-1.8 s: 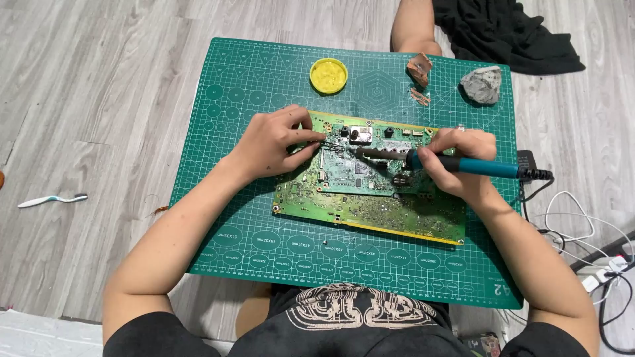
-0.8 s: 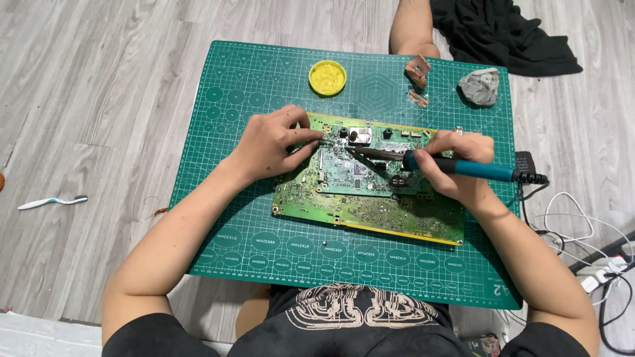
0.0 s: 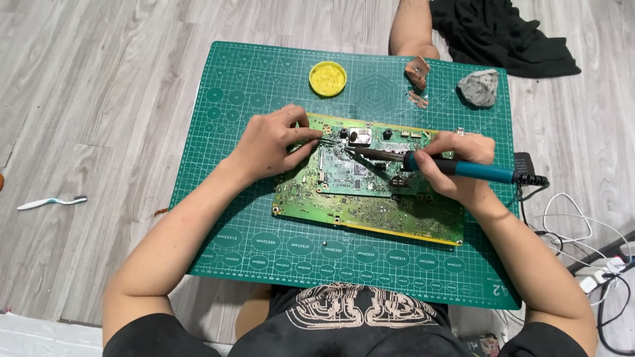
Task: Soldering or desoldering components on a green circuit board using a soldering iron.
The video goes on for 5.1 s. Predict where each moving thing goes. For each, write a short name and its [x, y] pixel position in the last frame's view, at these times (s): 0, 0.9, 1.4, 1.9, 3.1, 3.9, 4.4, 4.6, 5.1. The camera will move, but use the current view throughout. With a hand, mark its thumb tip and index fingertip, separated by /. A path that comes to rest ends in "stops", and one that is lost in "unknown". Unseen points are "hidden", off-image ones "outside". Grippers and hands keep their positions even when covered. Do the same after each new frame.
right hand: [416, 150]/[423, 159] [413, 150]/[417, 158] [418, 151]/[424, 159] [435, 153]/[437, 166] [446, 153]/[441, 170] [445, 152]/[440, 169] [441, 151]/[434, 169] stops

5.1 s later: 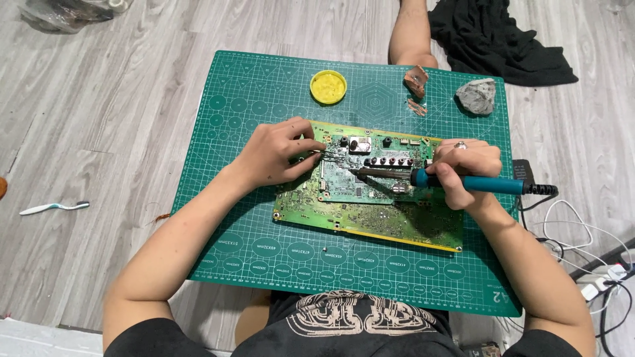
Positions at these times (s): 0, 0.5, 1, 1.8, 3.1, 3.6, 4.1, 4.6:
teal soldering iron: [442, 180] [443, 179] [442, 178] [441, 179] [450, 171] [452, 168] [453, 165] [454, 163]
metal tweezers: [324, 151] [325, 151] [323, 146] [318, 135] [321, 134] [322, 140] stops
left hand: [319, 152]/[318, 150] [321, 153]/[319, 150] [320, 146]/[318, 142] [312, 136]/[315, 136] [316, 134]/[322, 133] [320, 139]/[323, 138] stops
right hand: [438, 160]/[433, 177] [439, 159]/[435, 176] [437, 159]/[436, 176] [438, 160]/[436, 178] [449, 145]/[449, 168] [452, 139]/[447, 163] [453, 138]/[449, 162] [455, 133]/[449, 161]

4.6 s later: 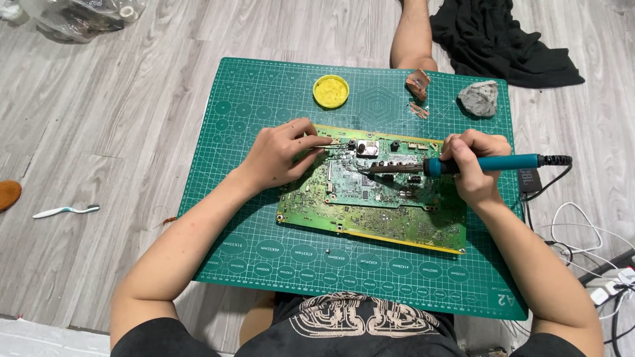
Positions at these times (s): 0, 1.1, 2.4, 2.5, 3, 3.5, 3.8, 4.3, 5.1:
teal soldering iron: [453, 166] [452, 164] [447, 157] [449, 157] [451, 153] [443, 156] [448, 160] [454, 159] [453, 158]
left hand: [321, 147]/[325, 145] [319, 150]/[326, 143] [316, 138]/[318, 136] [315, 138]/[316, 137] [315, 139]/[312, 135] [315, 142]/[316, 139] stops
right hand: [454, 136]/[449, 164] [454, 144]/[446, 156] [452, 134]/[437, 153] [450, 134]/[437, 153] [431, 140]/[437, 148] [426, 138]/[443, 167] [433, 141]/[450, 167] [441, 151]/[458, 162] [441, 147]/[443, 160]

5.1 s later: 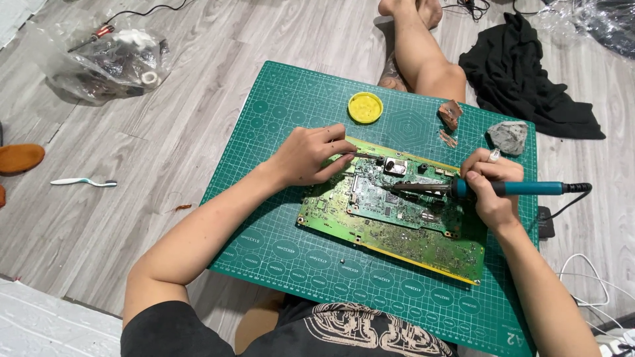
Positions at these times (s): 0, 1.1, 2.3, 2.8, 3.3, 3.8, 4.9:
right hand: [469, 175]/[469, 188] [468, 176]/[465, 188] [467, 177]/[469, 190] [467, 176]/[470, 190] [466, 173]/[476, 193] [471, 164]/[480, 189] [468, 162]/[477, 189]

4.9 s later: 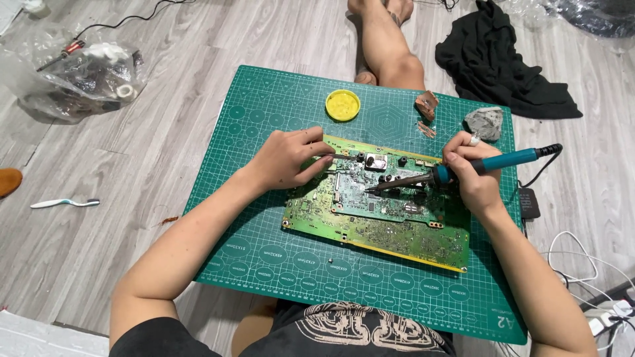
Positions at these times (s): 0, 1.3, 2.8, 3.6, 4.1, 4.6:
teal soldering iron: [460, 171] [460, 171] [570, 150] [572, 204] [564, 213] [570, 216]
metal tweezers: [334, 156] [333, 159] [265, 128] [211, 141] [208, 138] [204, 136]
left hand: [331, 156]/[327, 153] [329, 157]/[327, 155] [260, 131]/[250, 136] [206, 146]/[221, 159] [208, 146]/[221, 157] [197, 142]/[212, 154]
right hand: [445, 152]/[456, 178] [444, 157]/[456, 177] [574, 132]/[554, 134] [573, 190]/[554, 192] [568, 197]/[552, 203] [575, 198]/[545, 203]

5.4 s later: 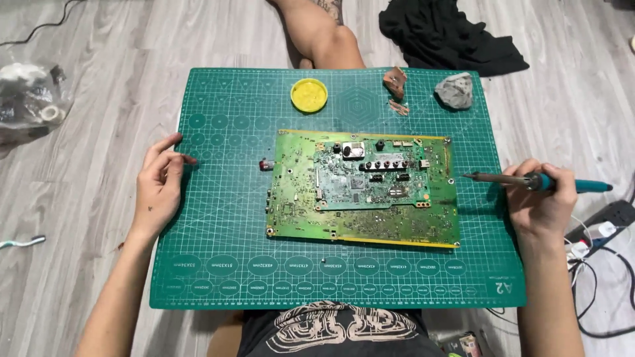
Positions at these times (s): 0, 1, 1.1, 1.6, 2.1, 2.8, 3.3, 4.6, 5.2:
teal soldering iron: [548, 182] [573, 182] [560, 165] [490, 155] [470, 147] [454, 159] [442, 182] [490, 112] [474, 97]
metal tweezers: [183, 154] [203, 116] [253, 120] [312, 141] [318, 150] [308, 156] [311, 158] [318, 157] [322, 163]
left hand: [183, 159]/[194, 167] [202, 117]/[204, 120] [253, 125]/[258, 126] [310, 144]/[311, 138] [314, 152]/[317, 147] [312, 152]/[307, 156] [314, 157]/[308, 158] [315, 163]/[315, 153] [317, 167]/[320, 160]
right hand: [552, 167]/[531, 174] [574, 162]/[554, 169] [562, 144]/[538, 150] [483, 134]/[474, 154] [457, 131]/[453, 151] [431, 142]/[440, 162] [421, 169]/[435, 182] [505, 93]/[482, 107] [476, 93]/[467, 97]

